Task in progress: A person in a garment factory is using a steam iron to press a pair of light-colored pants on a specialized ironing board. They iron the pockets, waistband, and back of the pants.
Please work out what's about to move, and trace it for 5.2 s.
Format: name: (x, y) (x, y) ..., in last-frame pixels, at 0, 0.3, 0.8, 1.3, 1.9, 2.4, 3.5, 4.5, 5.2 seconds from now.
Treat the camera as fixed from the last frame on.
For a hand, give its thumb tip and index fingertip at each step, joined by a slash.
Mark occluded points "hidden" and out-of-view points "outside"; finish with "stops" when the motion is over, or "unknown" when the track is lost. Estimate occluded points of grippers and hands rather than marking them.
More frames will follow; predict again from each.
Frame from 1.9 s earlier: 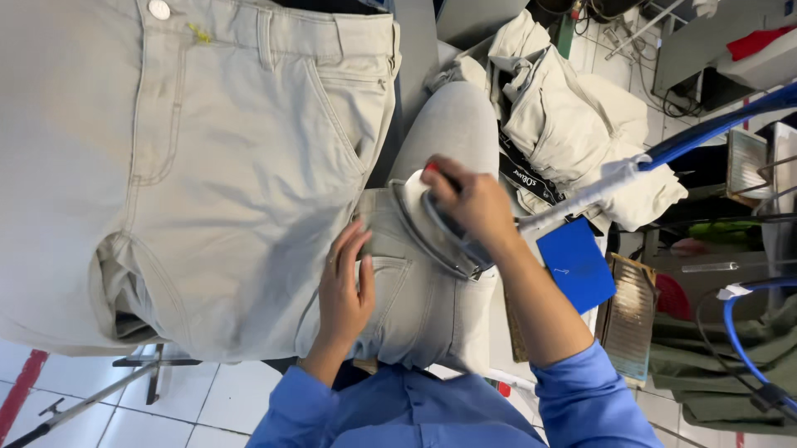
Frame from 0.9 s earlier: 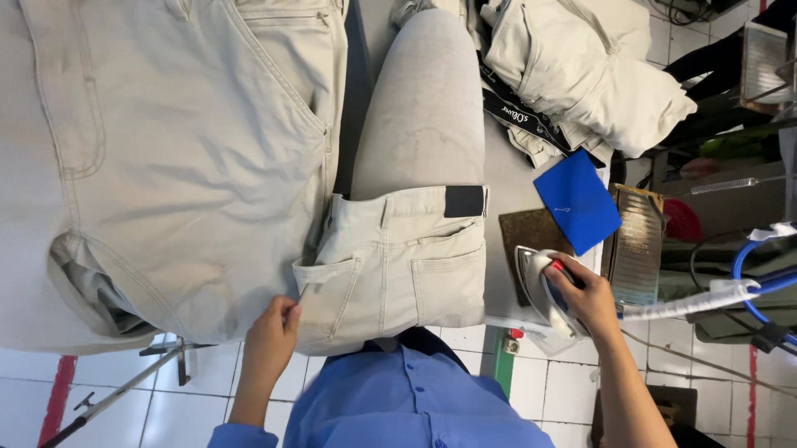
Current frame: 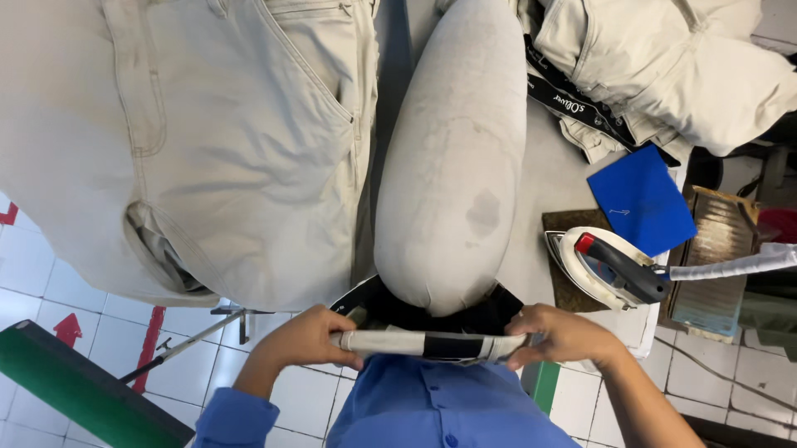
steam iron with red button: (604, 268) (604, 268) (594, 271) (512, 258) (508, 243) (440, 289) (619, 261) stops
light beige pants with black patch: (426, 333) (445, 264) (435, 242) (415, 248) (425, 236) (445, 228) (427, 315) (449, 243) (457, 255)
left hand: (364, 377)/(350, 359) (390, 225)/(382, 213) (457, 270)/(473, 235) (389, 233)/(409, 210) (375, 224)/(382, 196) (362, 215)/(371, 197) (394, 339)/(371, 338) (440, 200)/(448, 173) (495, 299)/(515, 274)
right hand: (509, 374)/(511, 359) (519, 234)/(527, 227) (591, 255)/(598, 234) (498, 261)/(502, 236) (518, 228)/(523, 204) (405, 315)/(411, 281) (469, 319)/(476, 303) (525, 209)/(522, 195) (501, 197)/(517, 212)

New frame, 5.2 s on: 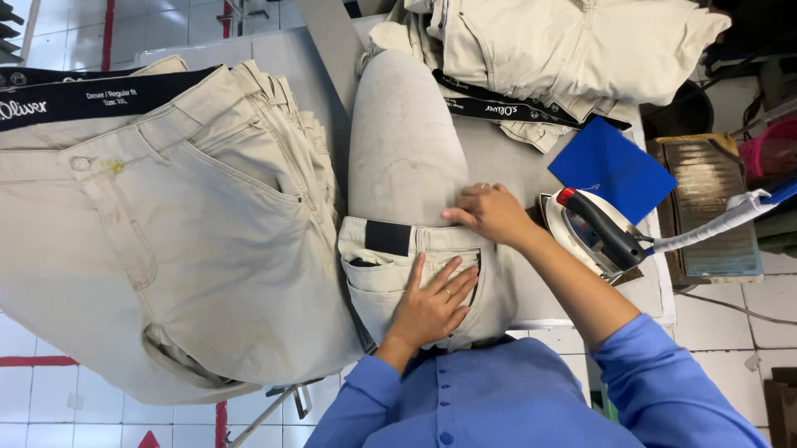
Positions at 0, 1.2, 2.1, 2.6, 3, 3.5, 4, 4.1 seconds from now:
steam iron with red button: (592, 234) (592, 234) (592, 234) (592, 234) (592, 234) (590, 238) (517, 292) (519, 289)
light beige pants with black patch: (423, 284) (427, 284) (429, 286) (418, 293) (424, 283) (440, 277) stops
left hand: (471, 314)/(482, 285) (448, 294)/(468, 283) (481, 298)/(486, 278) (466, 309)/(467, 275) (469, 299)/(477, 262) (468, 260)/(472, 220) (456, 268)/(437, 225) (446, 274)/(412, 228)
right hand: (444, 220)/(468, 227) (478, 285)/(478, 277) (478, 243)/(483, 236) (445, 220)/(463, 237) (465, 208)/(473, 214) (578, 223)/(581, 196) (530, 271)/(529, 250) (529, 275)/(525, 252)

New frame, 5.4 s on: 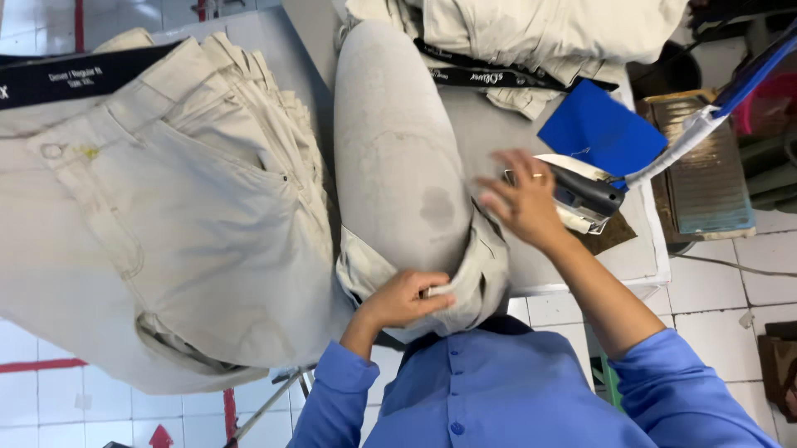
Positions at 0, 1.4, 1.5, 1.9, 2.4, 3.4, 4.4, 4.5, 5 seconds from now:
steam iron with red button: (573, 193) (516, 223) (491, 238) (485, 315) (486, 310) (462, 269) (504, 299) (543, 294) (566, 197)
light beige pants with black patch: (436, 289) (401, 253) (408, 253) (408, 254) (412, 260) (405, 252) (396, 257) (386, 261) (403, 261)
left hand: (447, 299)/(431, 302) (358, 265)/(327, 271) (358, 260)/(343, 271) (341, 264)/(344, 259) (449, 229)/(439, 200) (343, 248)/(344, 256) (335, 268)/(331, 267) (346, 275)/(342, 266) (445, 279)/(434, 281)
right hand: (486, 214)/(488, 203) (520, 195)/(513, 172) (499, 218)/(492, 193) (474, 333)/(468, 307) (488, 297)/(485, 273) (424, 281)/(422, 254) (463, 276)/(459, 261) (505, 261)/(500, 252) (515, 181)/(522, 162)

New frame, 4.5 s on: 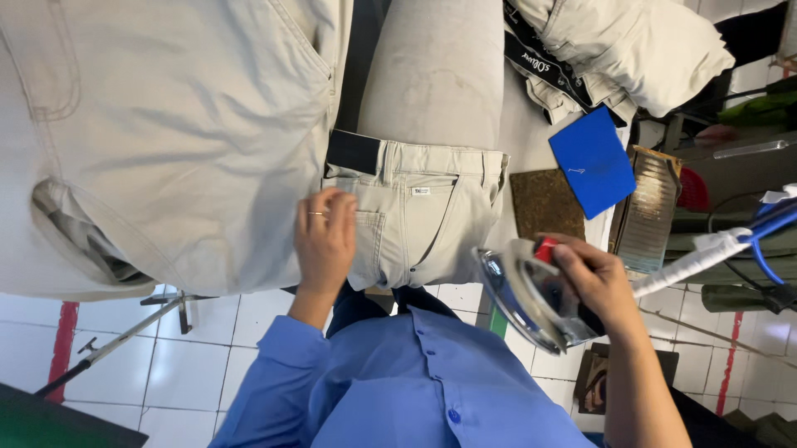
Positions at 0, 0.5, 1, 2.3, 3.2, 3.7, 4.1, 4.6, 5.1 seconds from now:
steam iron with red button: (538, 292) (568, 210) (574, 209) (574, 209) (574, 209) (574, 209) (574, 209) (574, 209) (560, 213)
light beige pants with black patch: (411, 214) (419, 220) (425, 219) (424, 224) (430, 217) (444, 240) (400, 287) (434, 219) (427, 211)
left hand: (360, 215)/(356, 203) (457, 252)/(444, 250) (443, 273)/(425, 268) (446, 275)/(430, 281) (461, 284)/(468, 245) (507, 275)/(499, 226) (379, 323)/(336, 322) (392, 148)/(374, 127) (426, 181)/(434, 138)
right hand: (550, 254)/(540, 244) (551, 180)/(563, 164) (484, 189)/(490, 163) (444, 279)/(449, 264) (464, 229)/(464, 194) (476, 288)/(478, 271) (471, 311)/(469, 304) (522, 161)/(530, 142) (564, 191)/(571, 169)

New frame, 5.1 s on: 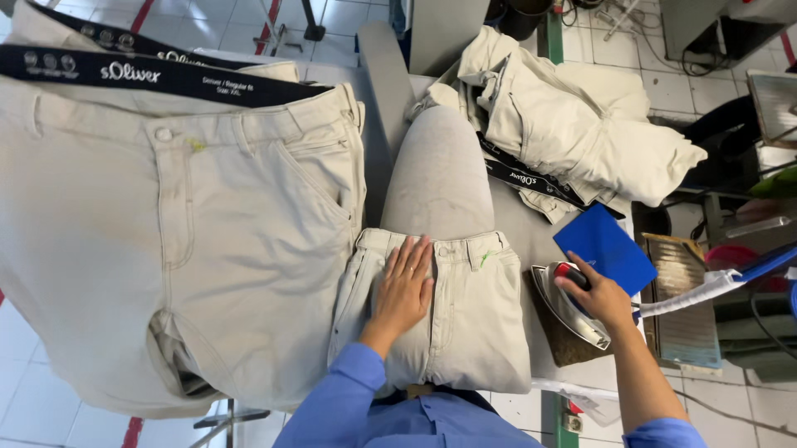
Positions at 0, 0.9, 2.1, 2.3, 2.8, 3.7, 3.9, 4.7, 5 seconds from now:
steam iron with red button: (575, 302) (513, 264) (577, 307) (578, 301) (578, 301) (578, 301) (578, 301) (559, 302) (446, 268)
light beige pants with black patch: (436, 311) (412, 316) (438, 308) (418, 330) (425, 374) (419, 312) (422, 319) (411, 325) (392, 330)
left hand: (432, 286)/(433, 251) (386, 321)/(374, 289) (493, 265)/(478, 243) (492, 381)/(485, 364) (407, 377)/(399, 369) (439, 257)/(433, 252) (440, 255)/(433, 253) (463, 352)/(464, 319) (464, 373)/(462, 364)
right hand: (565, 281)/(568, 262) (502, 230)/(501, 217) (562, 292)/(568, 280) (505, 306)/(507, 293) (499, 383)/(501, 371) (442, 293)/(459, 300) (485, 327)/(493, 338) (556, 277)/(551, 260) (428, 248)/(429, 232)

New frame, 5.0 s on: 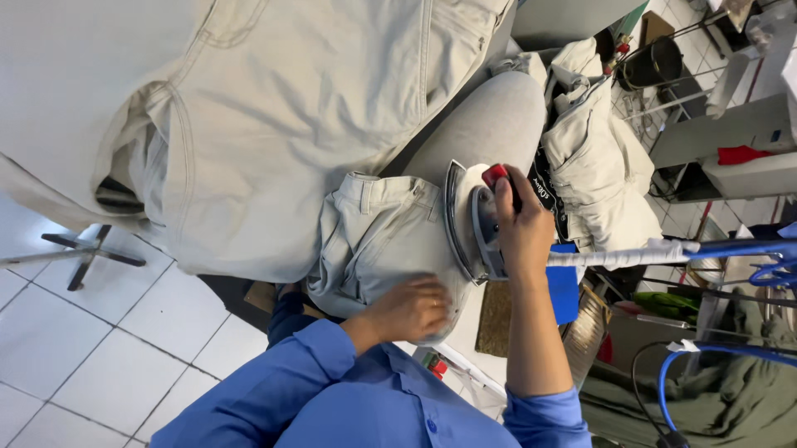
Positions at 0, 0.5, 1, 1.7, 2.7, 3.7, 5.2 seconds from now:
steam iron with red button: (479, 224) (469, 296) (485, 342) (543, 301) (543, 301) (550, 288) (509, 344)
light beige pants with black patch: (392, 251) (408, 248) (421, 246) (391, 299) (421, 254) (423, 252) (431, 244)
left hand: (444, 323)/(444, 314) (395, 234)/(408, 217) (442, 209)/(449, 201) (385, 304)/(371, 285) (473, 319)/(489, 297) (467, 279)/(480, 267) (393, 240)/(376, 229)
right hand: (504, 198)/(505, 184) (487, 299)/(494, 277) (487, 363)/(487, 340) (447, 329)/(453, 317) (523, 281)/(537, 261) (552, 275)/(555, 258) (496, 355)/(500, 335)

